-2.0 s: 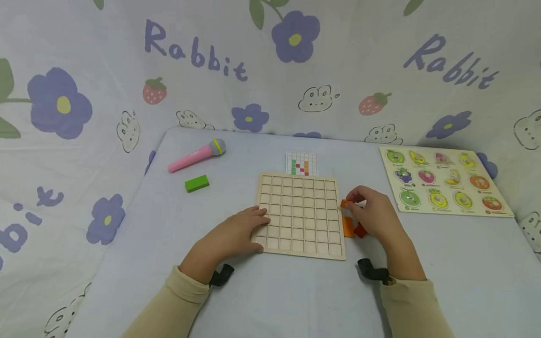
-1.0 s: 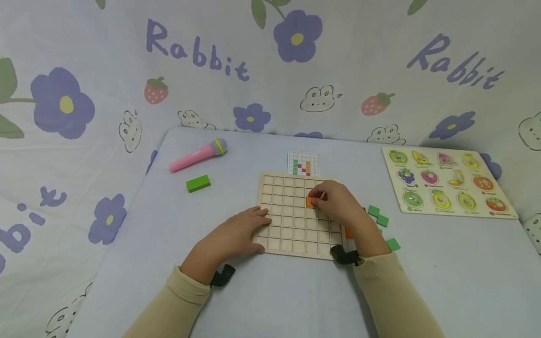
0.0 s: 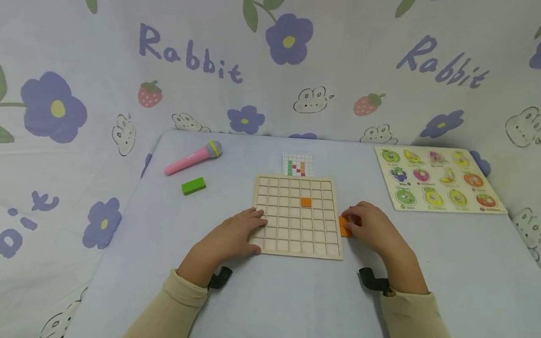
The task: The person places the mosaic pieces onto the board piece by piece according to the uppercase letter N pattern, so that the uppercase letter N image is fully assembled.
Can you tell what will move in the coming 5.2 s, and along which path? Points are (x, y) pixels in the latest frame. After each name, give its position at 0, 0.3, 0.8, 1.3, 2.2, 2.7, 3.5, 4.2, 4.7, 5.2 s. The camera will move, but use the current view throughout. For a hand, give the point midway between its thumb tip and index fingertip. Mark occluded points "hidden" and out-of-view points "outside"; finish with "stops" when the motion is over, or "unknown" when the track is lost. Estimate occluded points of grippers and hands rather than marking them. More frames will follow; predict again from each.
orange square tile: (343, 222) (344, 222) (325, 207) (306, 210) stops
orange square tile: (346, 232) (346, 232) (346, 232) (346, 232) (346, 232) (345, 232) (330, 217) (307, 223) stops
right hand: (342, 217) (342, 217) (326, 203) (308, 204) (319, 202) (341, 228) (328, 212) (308, 217) (308, 218) (357, 210)

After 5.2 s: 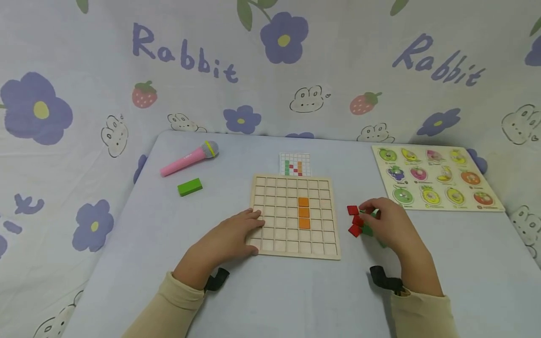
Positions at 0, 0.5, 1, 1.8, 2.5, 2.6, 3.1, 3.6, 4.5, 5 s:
red square tile: (355, 230) (355, 230) (355, 230) (352, 229) (307, 229) (304, 229) (304, 235) stops
right hand: (355, 209) (360, 225) (361, 225) (349, 227) (310, 225) (307, 224) (306, 228) (306, 229) (349, 204) (347, 205)

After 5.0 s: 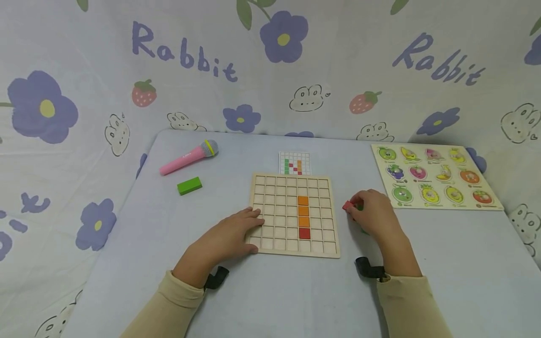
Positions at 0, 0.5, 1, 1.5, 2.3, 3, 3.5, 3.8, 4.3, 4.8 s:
red square tile: (347, 206) (311, 211) (292, 215) (292, 221) stops
red square tile: (358, 217) (358, 217) (358, 217) (358, 217) (359, 218) (359, 218) (300, 201) (281, 206) stops
right hand: (347, 204) (316, 208) (295, 212) (294, 215) (340, 204) (351, 211) (303, 197) (284, 199) (283, 205) (284, 205)

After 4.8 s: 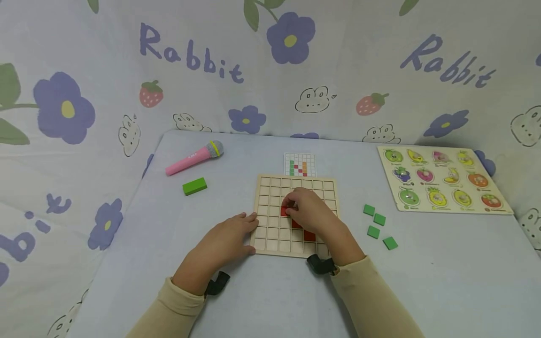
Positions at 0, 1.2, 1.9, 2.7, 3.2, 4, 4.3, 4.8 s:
green square tile: (369, 209) (370, 210) (301, 202) (272, 201) stops
right hand: (288, 206) (364, 207) (304, 197) (277, 194) (277, 196) (359, 209) (373, 216) (369, 217)

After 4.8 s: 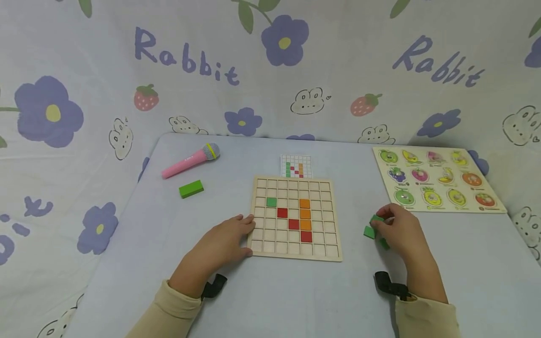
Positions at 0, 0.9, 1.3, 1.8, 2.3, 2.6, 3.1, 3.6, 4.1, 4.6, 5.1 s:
green square tile: (375, 221) (269, 208) stops
green square tile: (369, 232) (369, 232) (369, 232) (369, 232) (369, 232) (370, 231) (370, 229) (343, 212) (272, 218) (270, 223) (270, 223)
right hand: (368, 215) (274, 201) (275, 205) (275, 207) (306, 197) (351, 213) (364, 227) (342, 208) (276, 211) (273, 217) (273, 217)

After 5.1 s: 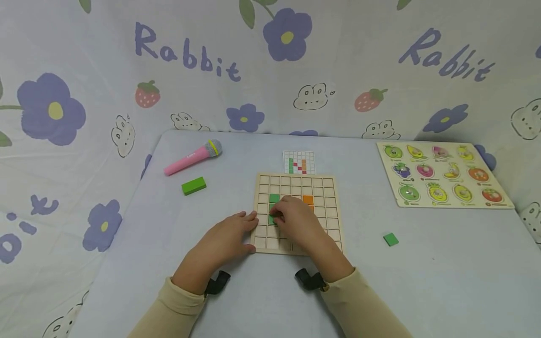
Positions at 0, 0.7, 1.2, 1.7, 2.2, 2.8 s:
green square tile: (391, 239) (391, 239) (391, 236) (348, 222) (273, 224) (272, 231)
right hand: (276, 214) (374, 217) (384, 232) (346, 215) (277, 218) (276, 224)

